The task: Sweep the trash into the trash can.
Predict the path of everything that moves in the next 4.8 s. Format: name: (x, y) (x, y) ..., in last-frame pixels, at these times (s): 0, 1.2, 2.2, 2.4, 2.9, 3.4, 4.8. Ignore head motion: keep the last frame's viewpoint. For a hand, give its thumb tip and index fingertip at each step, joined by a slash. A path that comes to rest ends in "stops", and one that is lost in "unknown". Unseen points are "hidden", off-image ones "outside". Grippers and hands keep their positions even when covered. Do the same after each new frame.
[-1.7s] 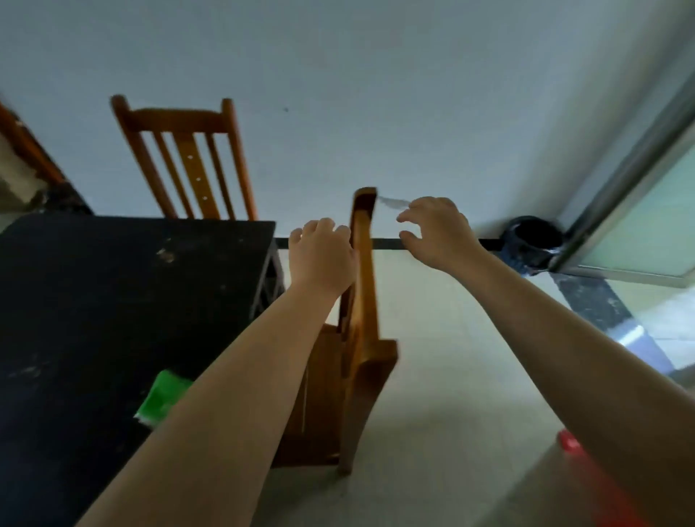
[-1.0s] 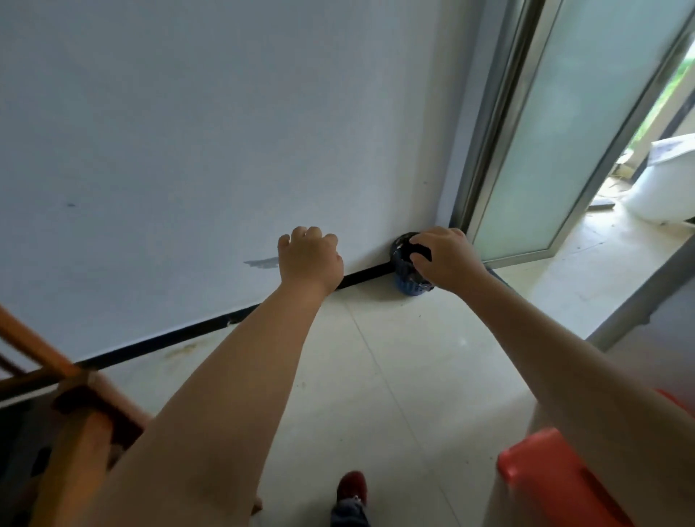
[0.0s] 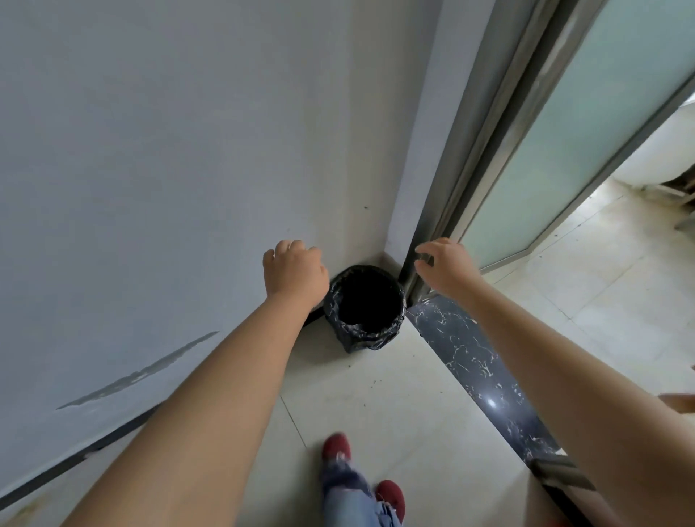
black trash can with bag liner: (365, 306) (371, 329) outside outside outside hidden hidden
left hand: (311, 259)/(308, 260) (316, 329)/(314, 329) outside outside unknown
right hand: (419, 259)/(414, 250) (385, 330)/(391, 331) outside outside outside unknown

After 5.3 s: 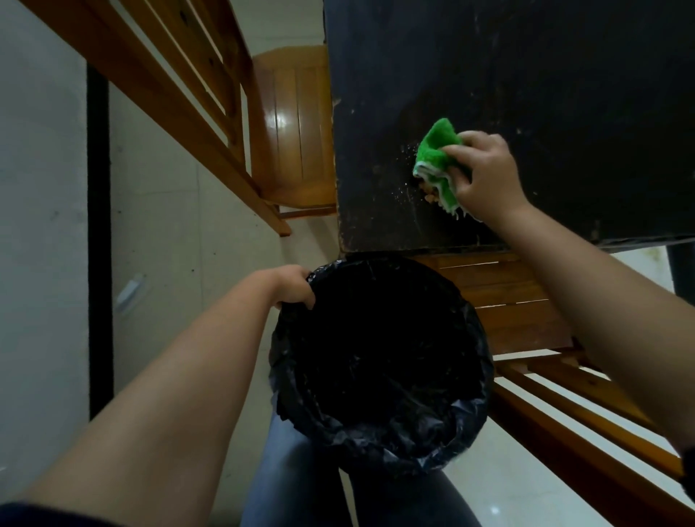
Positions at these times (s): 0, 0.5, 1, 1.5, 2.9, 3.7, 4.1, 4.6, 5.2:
black trash can with bag liner: (381, 364) (387, 363) (380, 367) (373, 371) (372, 372) (371, 371) (360, 375) (307, 384) outside
green cleaning cloth: (440, 163) (418, 269) (403, 141) (386, 295) (401, 295) (487, 106) (335, 229) (354, 355) outside
small pile of food scraps: (429, 193) (367, 353) (365, 344) (357, 344) (355, 338) (356, 336) (346, 338) hidden hidden
left hand: (310, 306)/(320, 294) (314, 308)/(324, 299) (308, 306)/(319, 297) (302, 306)/(313, 296) (298, 309)/(310, 300) (299, 310)/(308, 301) (290, 310)/(300, 300) (251, 319)/(265, 313) (364, 434)/(373, 437)
right hand: (453, 164)/(446, 145) (430, 268)/(417, 260) (416, 142)/(407, 140) (401, 304)/(391, 298) (405, 292)/(390, 273) (465, 126)/(500, 104) (355, 248)/(351, 233) (357, 317)/(344, 310) outside

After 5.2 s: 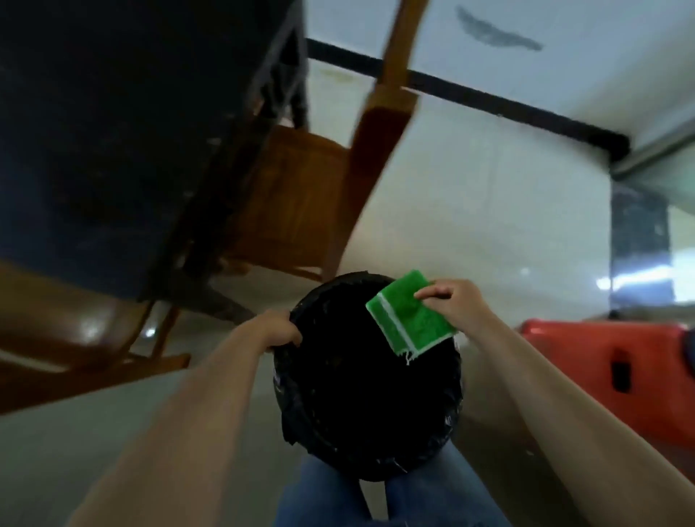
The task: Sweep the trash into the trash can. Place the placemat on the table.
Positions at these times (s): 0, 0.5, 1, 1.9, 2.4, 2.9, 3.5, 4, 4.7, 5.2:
black trash can with bag liner: (368, 376) (558, 304) (667, 194) outside (654, 105) (620, 132) (619, 132) (619, 132) hidden hidden
green cleaning cloth: (410, 315) (641, 285) outside outside outside (662, 144) outside outside outside outside
small pile of food scraps: hidden hidden hidden outside (642, 97) (612, 134) outside hidden hidden hidden
left hand: (297, 343)/(294, 336) (506, 261)/(508, 257) (622, 156)/(626, 154) (685, 55)/(673, 57) (631, 95)/(621, 95) (596, 124)/(585, 122) outside outside outside outside
right hand: (424, 302)/(413, 296) (669, 281)/(661, 267) outside outside outside (669, 140)/(677, 136) outside outside outside outside

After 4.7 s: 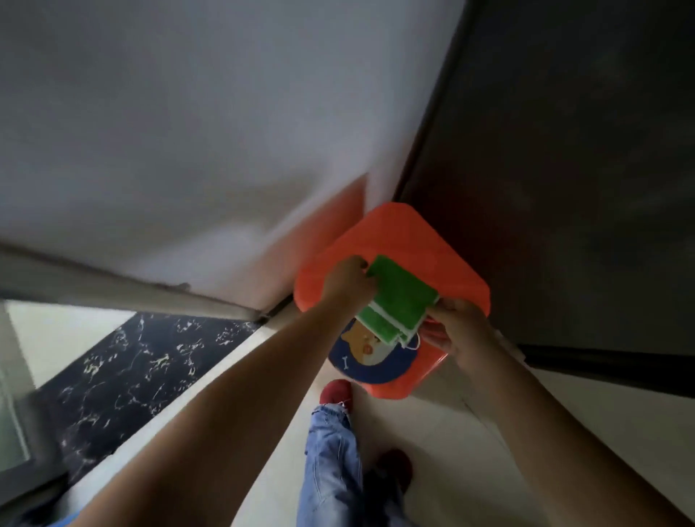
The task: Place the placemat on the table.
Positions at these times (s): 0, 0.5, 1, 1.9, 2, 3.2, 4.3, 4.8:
green cleaning cloth: (395, 301) (403, 254) (401, 252) (401, 252) (401, 252) hidden hidden hidden
blue round dog placemat: (371, 348) (371, 348) (367, 333) (623, 501) outside outside hidden hidden
yellow round rabbit placemat: hidden hidden hidden (635, 440) outside outside hidden hidden
left hand: (370, 273)/(364, 263) (384, 235)/(377, 224) (339, 325)/(312, 298) (598, 470)/(572, 434) (674, 519)/(669, 491) outside unknown
right hand: (421, 309)/(420, 308) (430, 277)/(431, 265) (401, 341)/(417, 311) outside/(674, 516) outside outside unknown

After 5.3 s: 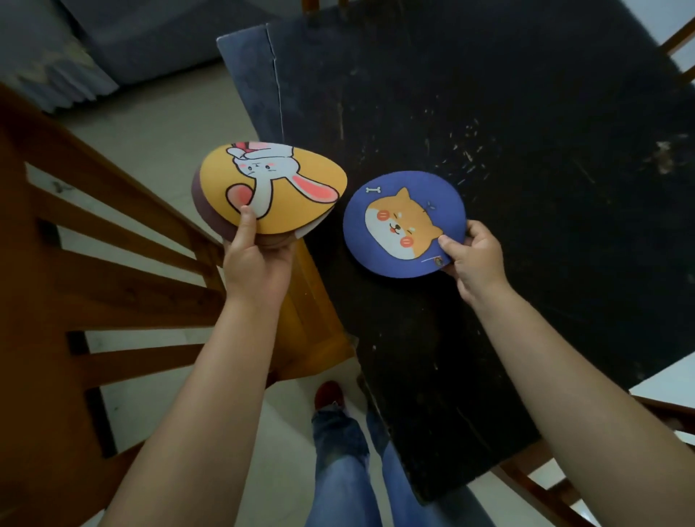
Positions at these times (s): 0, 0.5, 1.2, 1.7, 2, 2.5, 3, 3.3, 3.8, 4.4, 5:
blue round dog placemat: (405, 224) (398, 232) (404, 239) (397, 249) stops
yellow round rabbit placemat: (273, 187) (292, 190) (341, 200) (438, 220) (477, 170) (499, 94) (448, 37) (448, 44) (447, 45) (445, 34) (445, 34)
brown round bear placemat: (206, 209) (227, 213) (275, 205) (378, 187) (404, 144) (394, 85) (347, 20) (354, 25) (359, 23) (386, 17) (527, 97)
left hand: (253, 203)/(255, 188) (269, 206)/(280, 193) (314, 209)/(326, 197) (421, 217)/(417, 202) (419, 161)/(433, 156) (384, 91)/(375, 67) (337, 29)/(327, 9) (341, 34)/(331, 14) (345, 35)/(338, 10) (375, 8)/(374, 10) (496, 74)/(503, 57)
right hand: (440, 233)/(443, 220) (434, 242)/(442, 241) (425, 252)/(445, 257) (498, 211)/(499, 204) (520, 196)/(555, 129) (539, 91)/(559, 61) (477, 16)/outside (476, 17)/outside (480, 17)/outside (472, 5)/(476, 15) (576, 89)/(594, 70)

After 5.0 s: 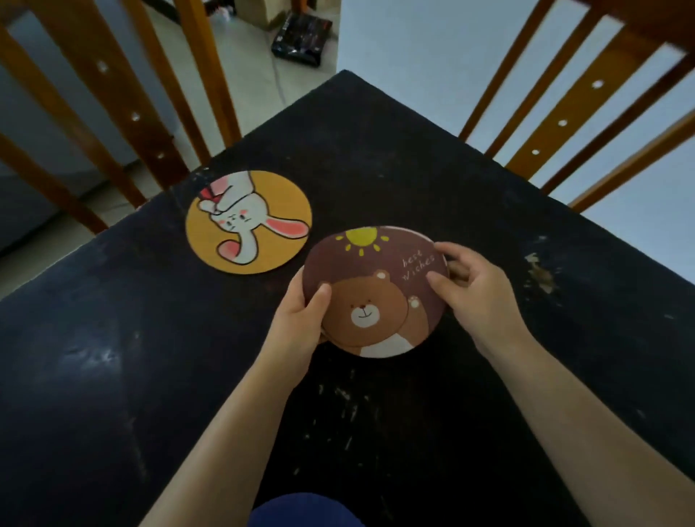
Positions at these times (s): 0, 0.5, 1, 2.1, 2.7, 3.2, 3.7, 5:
brown round bear placemat: (375, 291) (410, 310) (450, 281) (486, 214) (499, 210) (499, 210) (499, 215) (512, 227)
orange round cat Meow placemat: hidden (449, 277) (383, 329) (402, 270) (401, 270) (400, 269) (399, 269) (451, 315)
left hand: (326, 279)/(325, 249) (358, 292)/(361, 273) (342, 280)/(362, 271) (359, 225)/(349, 219) (359, 228)/(349, 220) (362, 228)/(348, 217) (361, 228)/(348, 218) (405, 295)/(415, 275)
right hand: (425, 271)/(432, 235) (437, 309)/(441, 289) (487, 288)/(485, 269) (481, 180)/(461, 161) (468, 249)/(481, 217) (488, 267)/(477, 240) (496, 277)/(500, 269) (519, 315)/(508, 297)

